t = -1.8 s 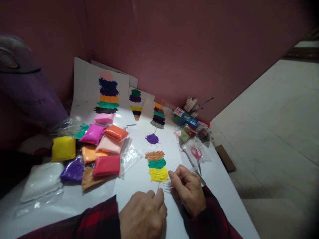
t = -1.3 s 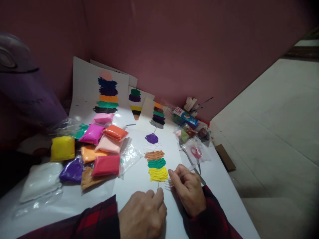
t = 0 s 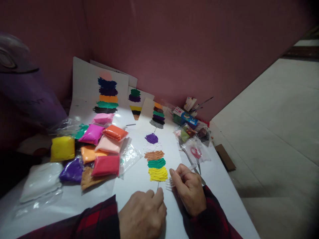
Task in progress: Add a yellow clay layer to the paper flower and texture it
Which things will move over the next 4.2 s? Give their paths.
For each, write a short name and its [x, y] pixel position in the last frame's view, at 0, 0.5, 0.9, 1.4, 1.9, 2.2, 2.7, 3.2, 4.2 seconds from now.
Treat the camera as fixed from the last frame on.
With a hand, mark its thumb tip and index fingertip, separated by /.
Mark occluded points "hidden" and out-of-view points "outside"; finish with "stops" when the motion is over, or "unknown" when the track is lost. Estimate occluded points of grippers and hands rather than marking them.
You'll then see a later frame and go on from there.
small clear plastic fork: [172, 182] [174, 180] [174, 180] [174, 180] [174, 180] [174, 179] [174, 180] [175, 180] [179, 178]
right hand: [171, 169]/[178, 184] [173, 168]/[180, 182] [173, 168]/[179, 182] [174, 167]/[180, 182] [174, 167]/[179, 181] [175, 166]/[181, 180] [174, 166]/[179, 180] [175, 166]/[181, 180] [181, 161]/[185, 177]

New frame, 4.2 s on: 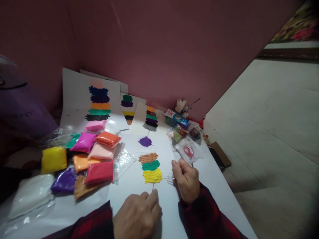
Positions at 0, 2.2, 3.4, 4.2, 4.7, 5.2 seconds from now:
small clear plastic fork: [172, 177] hidden [148, 178] [148, 179] [145, 173] [145, 173]
right hand: [173, 161]/[178, 176] [173, 226]/[159, 221] [169, 161]/[166, 171] stops

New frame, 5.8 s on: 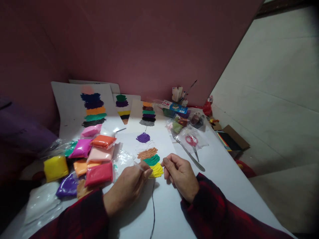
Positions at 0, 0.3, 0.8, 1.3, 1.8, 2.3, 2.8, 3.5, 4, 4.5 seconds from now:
small clear plastic fork: [143, 169] [143, 168] [143, 167] [141, 168] [139, 168] [137, 171] [138, 172] [138, 171] [135, 170] [133, 170]
left hand: [147, 169]/[149, 179] [148, 169]/[148, 179] [147, 168]/[146, 178] [145, 168]/[143, 177] [142, 169]/[140, 178] [144, 171]/[146, 181] [145, 171]/[146, 181] [143, 171]/[141, 181] [139, 169]/[137, 180] [141, 171]/[143, 180]

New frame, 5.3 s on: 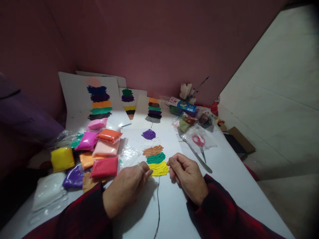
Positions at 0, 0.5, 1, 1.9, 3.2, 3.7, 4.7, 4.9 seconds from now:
left hand: [148, 170]/[148, 179] [147, 170]/[145, 180] [145, 167]/[142, 178] [150, 173]/[154, 182] [147, 172]/[146, 184] [150, 173]/[152, 181] [147, 172]/[148, 182] [148, 173]/[151, 181]

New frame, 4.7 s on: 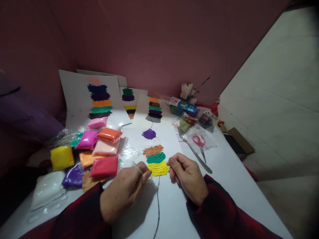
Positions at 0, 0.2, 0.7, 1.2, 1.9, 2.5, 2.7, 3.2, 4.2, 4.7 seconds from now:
small clear plastic fork: [140, 170] [142, 171] [146, 173] [147, 172] [144, 171] [142, 171] [144, 173] [149, 174] [147, 173] [143, 171]
left hand: [147, 171]/[148, 182] [149, 172]/[151, 181] [152, 172]/[157, 181] [153, 172]/[157, 179] [150, 172]/[150, 182] [148, 171]/[151, 181] [151, 173]/[155, 180] [155, 175]/[158, 182] [153, 174]/[155, 182] [150, 173]/[149, 184]

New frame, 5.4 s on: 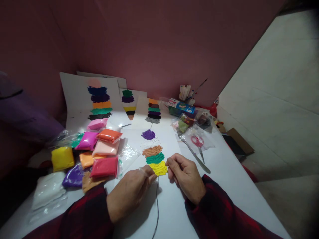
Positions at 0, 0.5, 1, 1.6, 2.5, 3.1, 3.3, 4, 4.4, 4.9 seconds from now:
small clear plastic fork: [145, 173] [141, 171] [133, 168] [135, 164] [138, 166] [140, 166] [139, 166] [139, 165] [138, 165] [136, 166]
left hand: [152, 174]/[155, 180] [147, 172]/[147, 183] [142, 165]/[144, 176] [144, 164]/[145, 174] [146, 166]/[148, 176] [146, 166]/[145, 176] [145, 165]/[142, 176] [144, 164]/[144, 174] stops

